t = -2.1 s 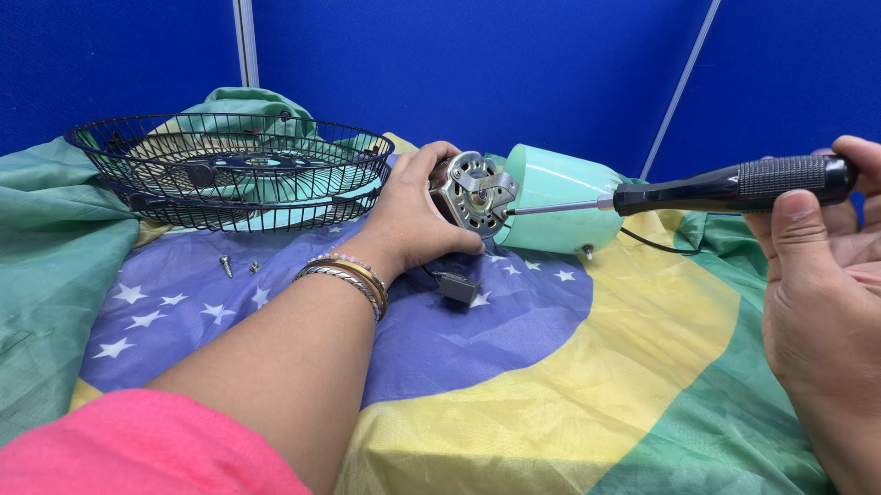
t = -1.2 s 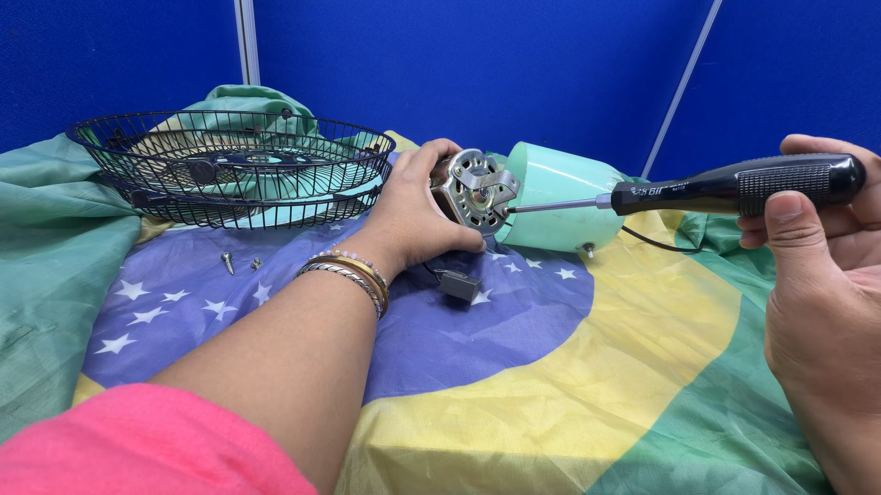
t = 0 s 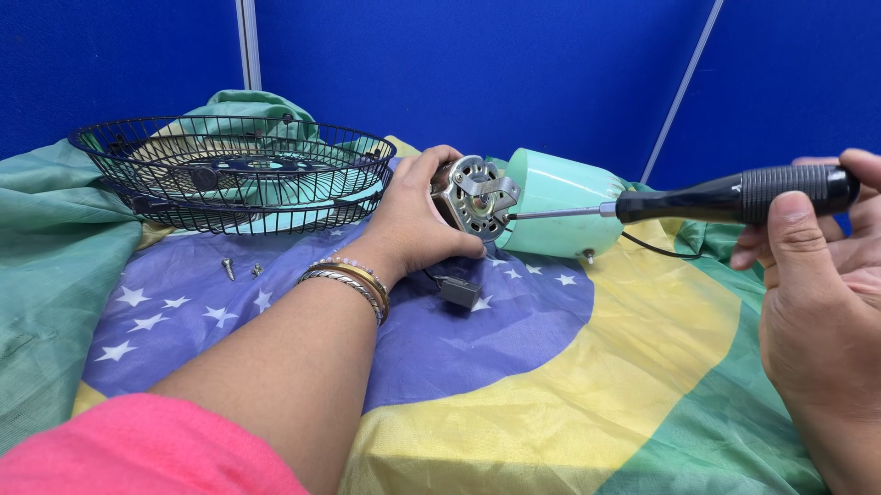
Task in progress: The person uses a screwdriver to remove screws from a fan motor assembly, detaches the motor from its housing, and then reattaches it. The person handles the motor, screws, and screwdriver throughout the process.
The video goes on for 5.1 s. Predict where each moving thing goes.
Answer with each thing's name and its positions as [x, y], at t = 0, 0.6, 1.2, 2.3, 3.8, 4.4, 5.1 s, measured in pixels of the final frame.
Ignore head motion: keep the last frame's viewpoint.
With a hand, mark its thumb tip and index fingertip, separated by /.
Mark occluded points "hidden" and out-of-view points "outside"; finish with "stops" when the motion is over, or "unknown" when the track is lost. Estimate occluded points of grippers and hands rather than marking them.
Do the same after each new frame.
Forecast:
right hand: [796, 202]/[835, 166] [796, 197]/[840, 155] [801, 214]/[810, 200] [813, 205]/[832, 175] [796, 203]/[811, 176] [792, 208]/[834, 159] [775, 204]/[812, 157]

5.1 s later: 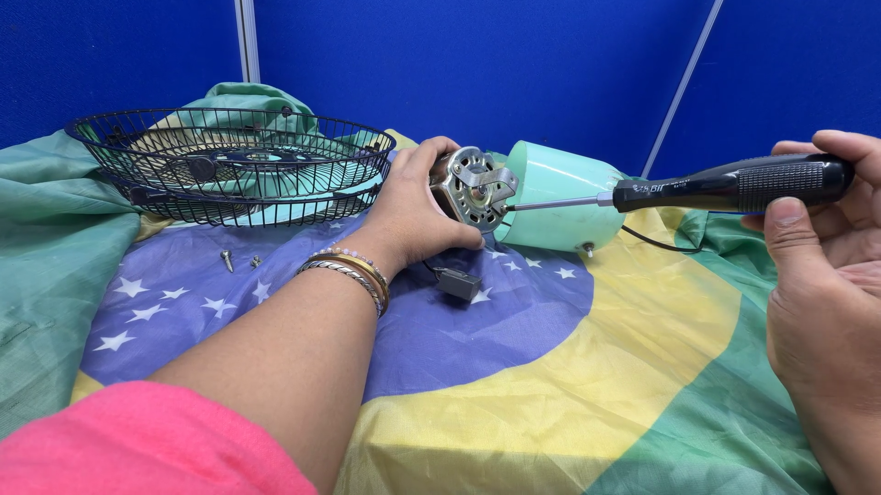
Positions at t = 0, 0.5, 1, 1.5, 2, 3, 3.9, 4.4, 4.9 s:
right hand: [777, 195]/[816, 147] [791, 193]/[805, 141] [793, 198]/[831, 138] [775, 209]/[818, 169] [799, 195]/[826, 159] [775, 193]/[813, 164] [766, 200]/[793, 179] [769, 203]/[820, 159] [756, 205]/[813, 165]

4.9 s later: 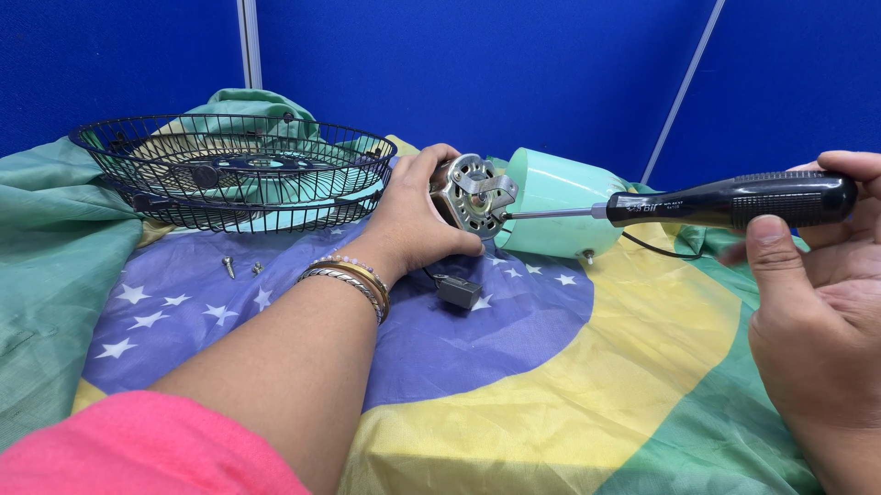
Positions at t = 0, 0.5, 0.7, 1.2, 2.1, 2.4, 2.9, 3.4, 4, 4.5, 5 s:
black-handled screwdriver: [681, 206] [681, 216] [702, 232] [612, 279] [572, 287] stops
small metal screw: [505, 216] [505, 216] [504, 214] [504, 214] [497, 216] [499, 217] [508, 219] hidden hidden [665, 272] [662, 272]
right hand: [756, 213]/[812, 173] [750, 214]/[791, 197] [785, 220]/[803, 202] [651, 278]/[683, 259] [498, 221]/[503, 213] [502, 224]/[504, 212] [506, 228]/[510, 225] [511, 224]/[516, 222] [606, 241]/[605, 240] [671, 270]/[669, 263] [567, 205]/[566, 198]

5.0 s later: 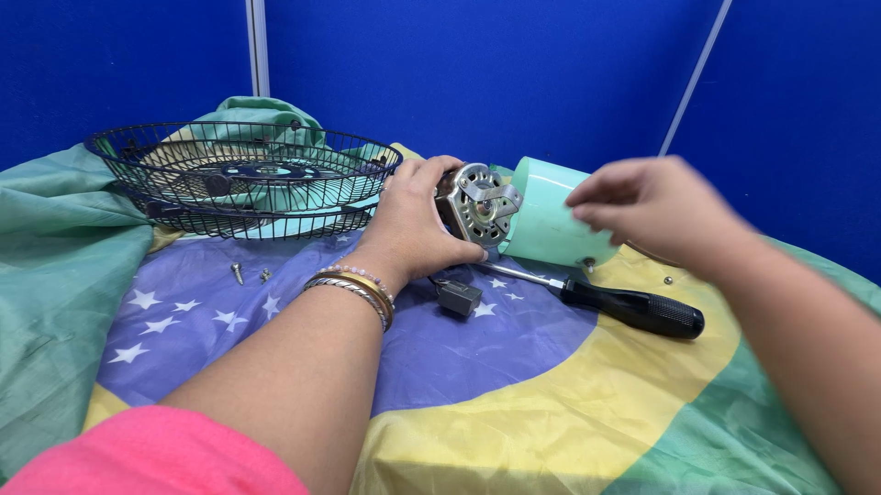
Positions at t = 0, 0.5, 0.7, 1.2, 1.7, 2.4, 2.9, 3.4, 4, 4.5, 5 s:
black-handled screwdriver: [597, 298] [601, 301] [598, 298] [602, 300] [586, 279] [585, 261] [595, 247] [636, 321] [611, 315] [602, 318] [615, 299]
metal fan motor: [476, 203] [479, 203] [484, 210] [476, 199] [485, 195] [478, 197] [467, 204] [458, 195] stops
left hand: [481, 259]/[463, 169] [482, 258]/[468, 166] [482, 265]/[477, 170] [491, 252]/[461, 161] [509, 254]/[463, 163] [475, 179]/[488, 190] [480, 180]/[444, 194] [472, 171]/[421, 176] [471, 169]/[420, 181] [472, 169]/[408, 185] [475, 177]/[405, 190]
right hand: [572, 213]/[571, 206] [541, 300]/[542, 274] [539, 295]/[542, 272] [553, 264]/[539, 264] [549, 217]/[518, 223] [561, 210]/[530, 206] [576, 198]/[545, 181] [582, 275]/[554, 296] [556, 274]/[521, 298] [593, 296]/[515, 287] [598, 273]/[528, 275]

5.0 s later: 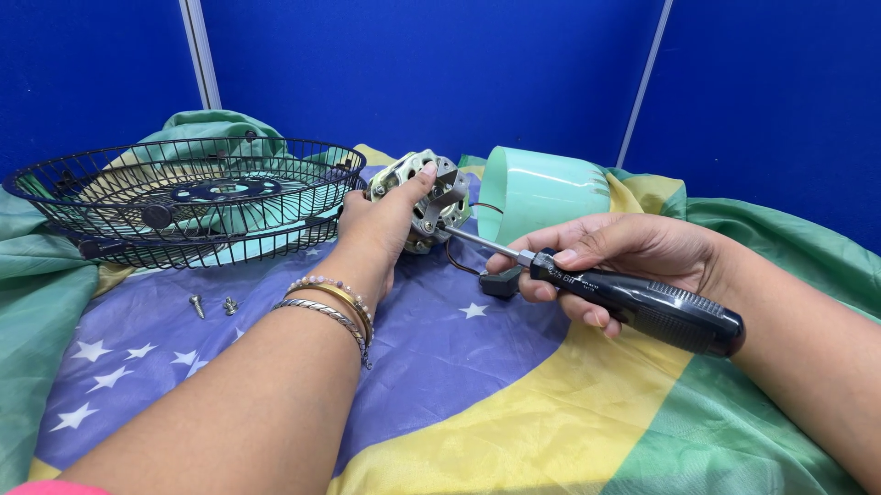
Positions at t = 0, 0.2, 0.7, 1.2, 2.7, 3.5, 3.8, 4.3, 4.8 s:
black-handled screwdriver: [586, 283] [589, 282] [575, 285] [567, 288] [561, 291] [565, 287] [562, 290] [561, 289] [562, 276]
right hand: [564, 259]/[498, 269] [566, 259]/[497, 271] [549, 259]/[490, 273] [543, 266]/[487, 277] [537, 270]/[479, 280] [539, 263]/[483, 275] [538, 269]/[481, 278] [538, 267]/[480, 277] [537, 252]/[514, 276]

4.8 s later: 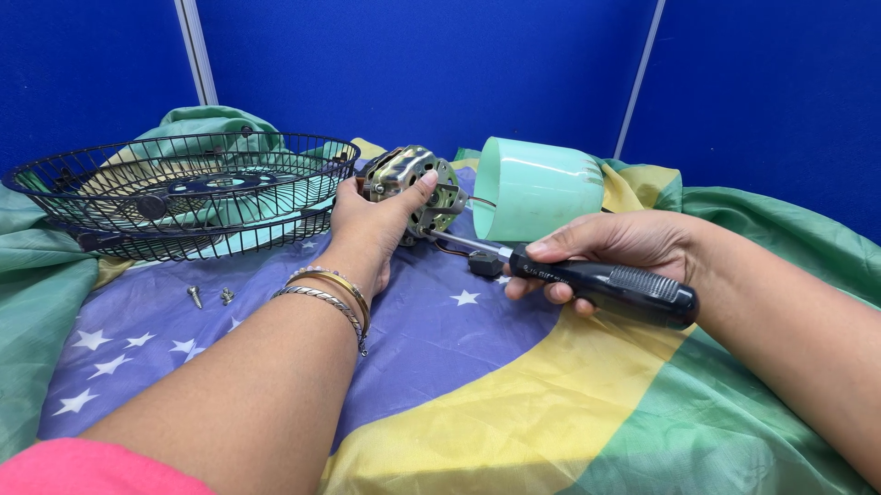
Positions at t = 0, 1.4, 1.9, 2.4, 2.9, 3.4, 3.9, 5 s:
right hand: [535, 245]/[513, 270] [538, 242]/[504, 261] [543, 265]/[512, 263] [568, 247]/[501, 251] [547, 265]/[520, 270] [564, 245]/[512, 259] [549, 273]/[539, 277] [557, 270]/[529, 262]

